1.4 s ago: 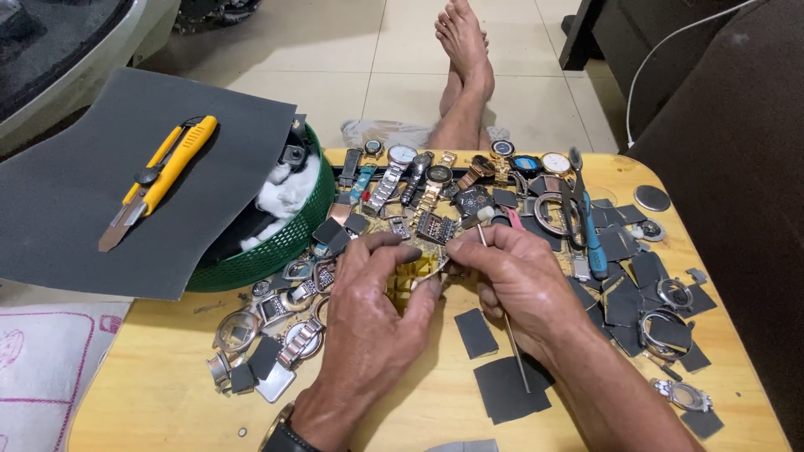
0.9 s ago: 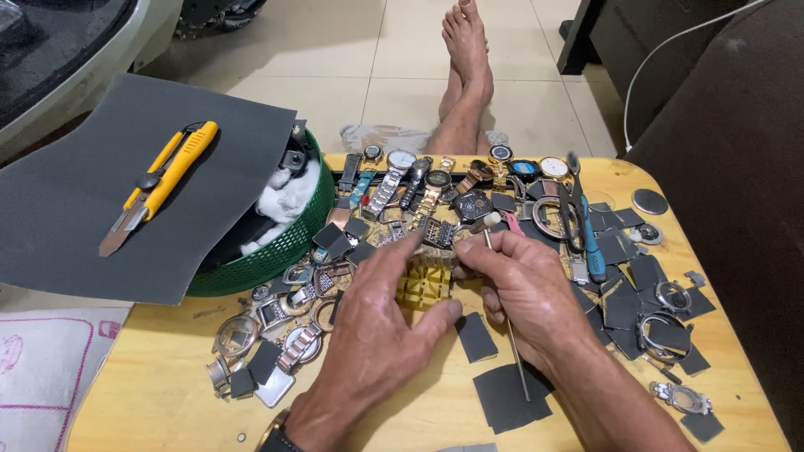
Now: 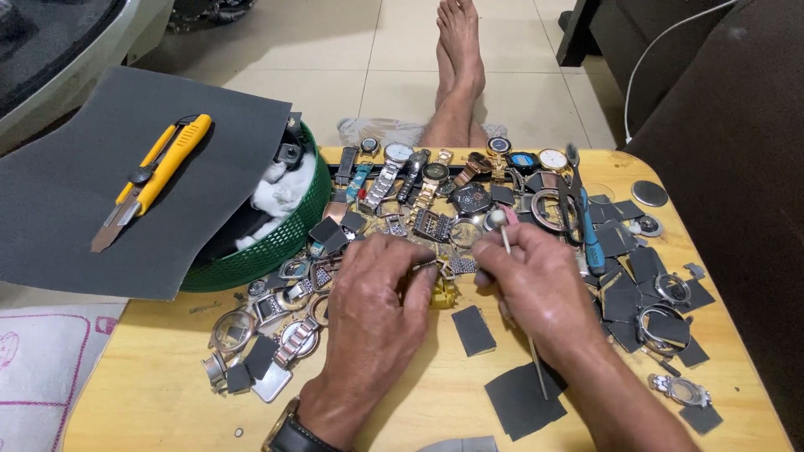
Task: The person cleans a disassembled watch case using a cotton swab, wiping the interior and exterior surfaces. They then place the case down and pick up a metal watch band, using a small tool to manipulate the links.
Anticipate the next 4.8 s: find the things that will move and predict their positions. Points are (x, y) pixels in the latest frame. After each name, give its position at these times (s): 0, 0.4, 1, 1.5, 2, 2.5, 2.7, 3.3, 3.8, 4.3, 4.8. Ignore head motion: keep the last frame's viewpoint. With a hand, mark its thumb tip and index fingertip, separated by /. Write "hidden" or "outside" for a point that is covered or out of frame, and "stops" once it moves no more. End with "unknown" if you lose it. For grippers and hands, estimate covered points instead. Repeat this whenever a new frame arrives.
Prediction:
metal watch band: (452, 262) (448, 263) (447, 262) (433, 267) (433, 281) (433, 284) (433, 286) (433, 289) (433, 291) (432, 272) (433, 277)
larger black sandpaper square: (525, 401) (528, 400) (528, 400) (542, 389) (549, 388) (557, 389) (558, 390) (562, 395) stops
left hand: (430, 271)/(430, 269) (413, 270)/(424, 262) (410, 268)/(417, 263) (408, 274)/(413, 263) (409, 284)/(417, 284) (406, 285)/(409, 286) (409, 286)/(410, 287) (398, 294)/(405, 291) (396, 295)/(405, 295) (400, 278)/(403, 278) (401, 281)/(403, 282)
right hand: (481, 252)/(477, 252) (472, 263)/(472, 256) (477, 257)/(476, 249) (452, 271)/(452, 274) (453, 300)/(457, 289) (450, 304)/(450, 288) (451, 304)/(455, 290) (457, 305)/(457, 292) (463, 304)/(462, 295) (461, 287)/(460, 278) (464, 293)/(462, 287)

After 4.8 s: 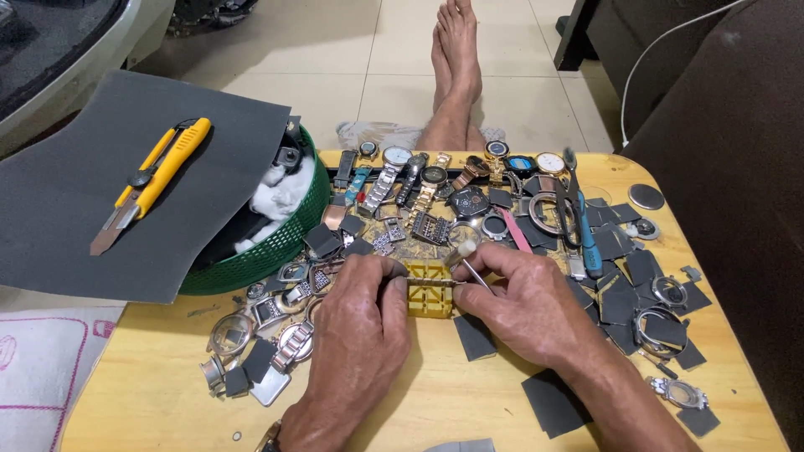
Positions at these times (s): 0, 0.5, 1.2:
left hand: (399, 285)/(401, 285) (402, 283)/(402, 273) (416, 286)/(416, 279)
right hand: (462, 297)/(460, 291) (454, 292)/(457, 291) (457, 279)/(461, 277)

